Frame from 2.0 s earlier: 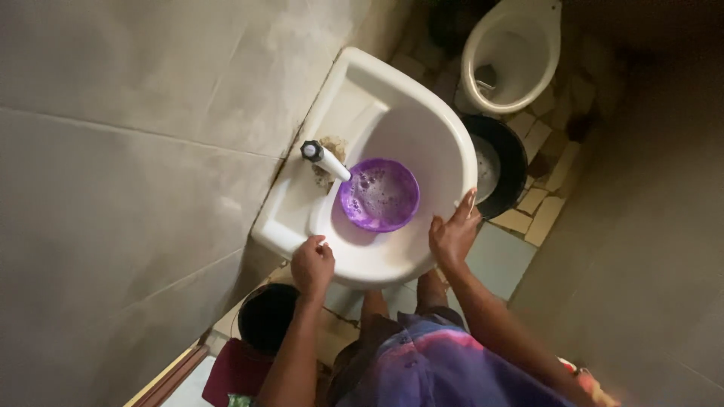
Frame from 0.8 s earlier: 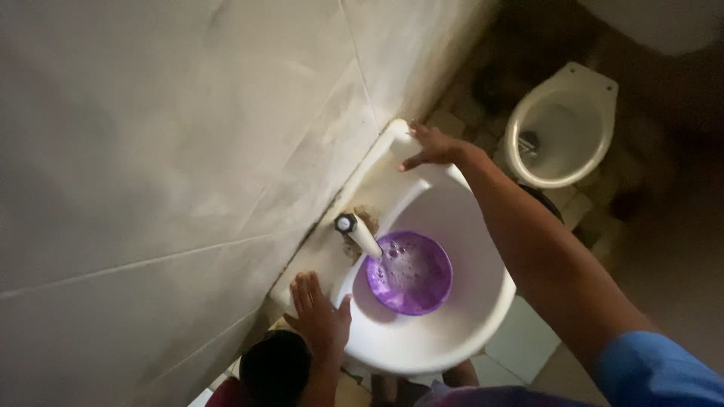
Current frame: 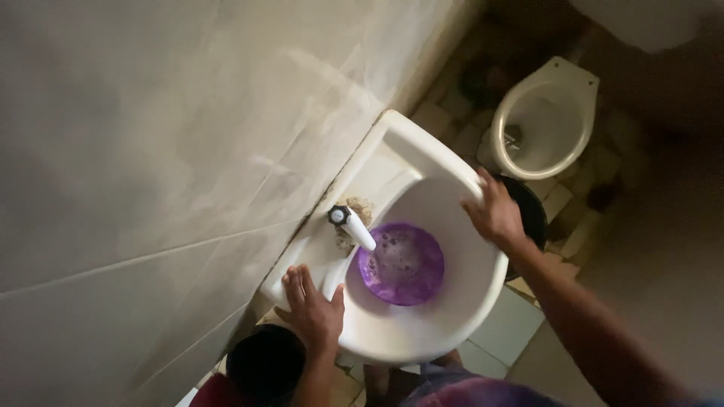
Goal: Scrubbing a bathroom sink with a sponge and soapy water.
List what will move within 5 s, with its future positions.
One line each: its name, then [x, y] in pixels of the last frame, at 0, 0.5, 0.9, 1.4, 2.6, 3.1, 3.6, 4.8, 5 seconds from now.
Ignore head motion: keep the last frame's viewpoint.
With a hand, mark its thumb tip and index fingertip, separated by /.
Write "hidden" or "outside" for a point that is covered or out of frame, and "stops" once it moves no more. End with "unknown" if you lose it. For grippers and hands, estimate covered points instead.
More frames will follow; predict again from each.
small scrubbing sponge: hidden hidden [383, 167] [378, 152] [395, 151] [364, 167] [351, 196] [368, 250] [330, 255]
right hand: [463, 202]/[483, 169] [456, 209]/[468, 162] [384, 169]/[380, 156] [385, 156]/[372, 157] [398, 156]/[393, 158] [373, 173]/[357, 172] [354, 207]/[344, 205] [370, 243]/[367, 239] [328, 255]/[330, 254]

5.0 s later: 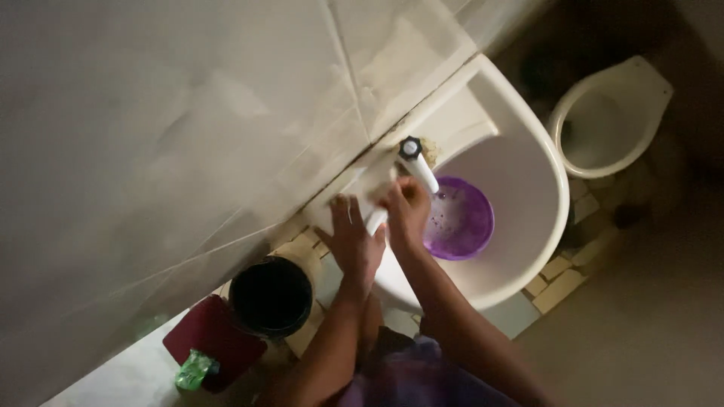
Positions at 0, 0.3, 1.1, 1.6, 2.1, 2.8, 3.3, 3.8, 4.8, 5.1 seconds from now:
small scrubbing sponge: [390, 190] [378, 164] [372, 154] [366, 165] [354, 186] [348, 219] [449, 205] [374, 223] [357, 189] [373, 150]
left hand: [384, 227]/[350, 199] [380, 226]/[350, 200] [375, 239]/[351, 203] [371, 246]/[351, 211] [372, 246]/[354, 213] [349, 245]/[348, 239] [364, 237]/[339, 203] [377, 227]/[368, 197] [375, 227]/[347, 187] [388, 227]/[349, 186]
right hand: [389, 189]/[390, 190] [371, 165]/[381, 163] [365, 172]/[374, 166] [348, 168]/[363, 157] [348, 173]/[379, 167] [341, 238]/[340, 212] [452, 203]/[457, 205] [376, 222]/[374, 230] [358, 198]/[360, 192] [369, 152]/[372, 153]

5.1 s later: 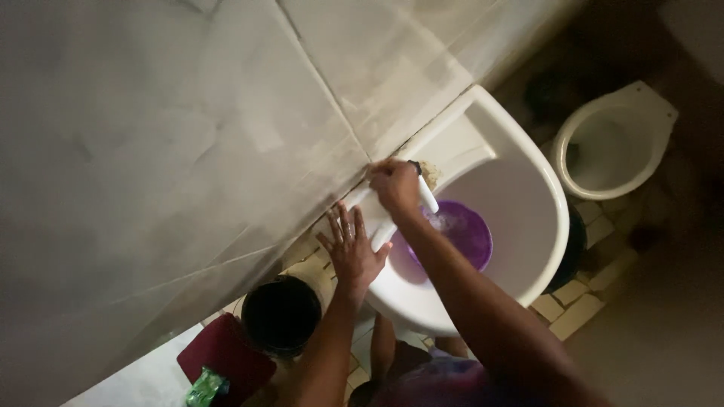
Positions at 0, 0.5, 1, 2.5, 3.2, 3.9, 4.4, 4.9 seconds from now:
small scrubbing sponge: [374, 173] [413, 147] [436, 130] [467, 140] [461, 124] [437, 171] [435, 177] [455, 221]
left hand: [388, 246]/[353, 206] [391, 241]/[354, 206] [393, 241]/[361, 207] [398, 233]/[357, 206] stops
right hand: [371, 175]/[374, 176] [405, 150]/[418, 143] [431, 128]/[435, 130] [479, 145]/[468, 145] [467, 127]/[453, 127] [444, 162]/[439, 169] [437, 167]/[430, 177] [452, 220]/[447, 217]

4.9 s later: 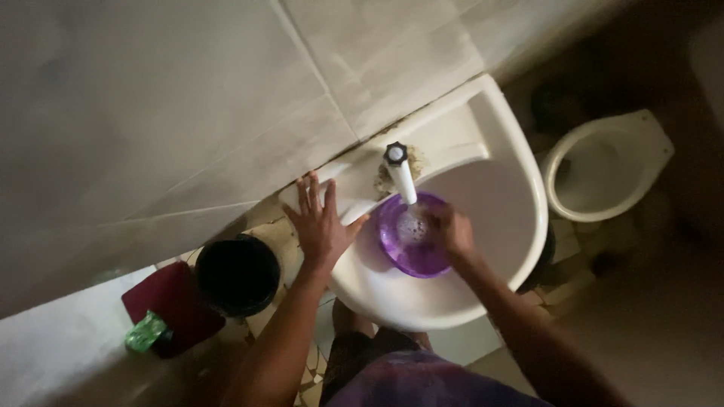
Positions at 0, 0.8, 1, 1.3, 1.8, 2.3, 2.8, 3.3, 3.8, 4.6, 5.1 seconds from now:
small scrubbing sponge: [431, 216] [404, 177] [400, 175] [397, 179] [405, 190] [385, 145] [396, 159] [428, 222] [416, 220] [418, 221] [380, 158]
left hand: [365, 217]/[328, 178] [363, 221]/[326, 181] [362, 222]/[324, 184] [364, 223]/[325, 184] [342, 265]/[321, 225] [288, 275]/[283, 260] [266, 284]/[255, 259] [337, 290]/[323, 266] [338, 314]/[317, 295] [349, 305]/[331, 285] [336, 294]/[321, 272]
right hand: [428, 215]/[424, 210] [407, 183]/[407, 187] [399, 181]/[396, 190] [401, 202]/[391, 194] [410, 188]/[402, 179] [374, 151]/[382, 153] [379, 175]/[406, 164] [426, 219]/[433, 217] [415, 233]/[410, 225] [418, 226]/[418, 223] [378, 178]/[372, 161]

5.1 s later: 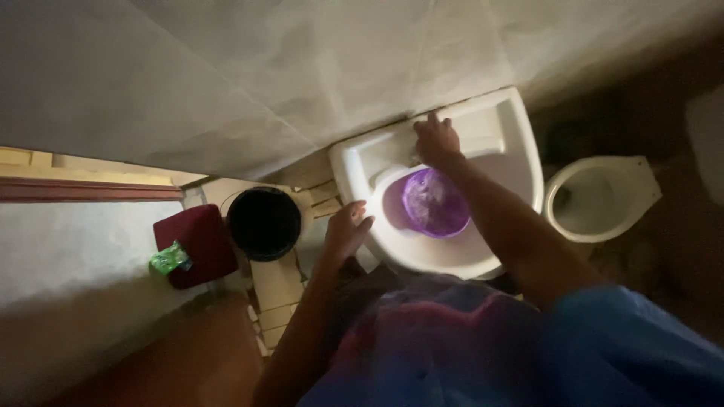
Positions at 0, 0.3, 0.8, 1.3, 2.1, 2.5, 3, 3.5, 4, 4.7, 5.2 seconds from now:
small scrubbing sponge: [425, 124] [429, 118] [423, 141] [356, 172] [406, 150] [362, 153] [361, 145] [382, 135] [357, 139] [376, 149] [403, 160]
left hand: [372, 217]/[362, 201] [340, 213]/[334, 198] [320, 194]/[320, 180] [305, 195]/[304, 180] [291, 198]/[291, 185] [299, 201]/[298, 187] [292, 198]/[292, 184] [288, 202]/[288, 192] [288, 209]/[284, 196] [296, 201]/[294, 186] [298, 205]/[295, 189]
right hand: [420, 139]/[418, 126] [416, 139]/[422, 122] [419, 135]/[415, 138] [357, 194]/[362, 167] [388, 166]/[397, 141] [360, 173]/[370, 152] [355, 144]/[356, 148] [370, 136]/[374, 140] [358, 137]/[357, 133] [376, 146]/[378, 152] [392, 170]/[402, 165]

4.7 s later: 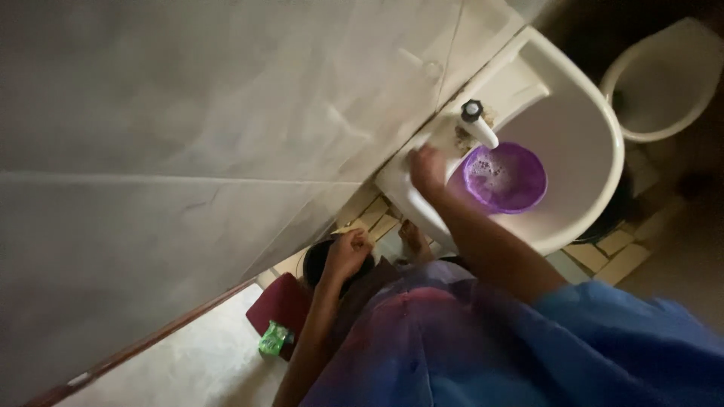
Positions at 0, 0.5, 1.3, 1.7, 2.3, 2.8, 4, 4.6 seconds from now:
small scrubbing sponge: [416, 157] [449, 155] [421, 180] [470, 219] [473, 216] [446, 196] [504, 209] [492, 178]
left hand: [371, 244]/[360, 230] [374, 247]/[362, 233] [375, 247]/[366, 232] [420, 256]/[418, 239] [591, 400]/[584, 399] outside [457, 207]/[455, 179] [467, 181]/[457, 142]
right hand: [415, 155]/[419, 159] [442, 170]/[449, 160] [429, 181]/[430, 183] [469, 223]/[467, 225] [474, 222]/[475, 228] [449, 201]/[447, 206] [501, 208]/[498, 207] [484, 195]/[487, 186]

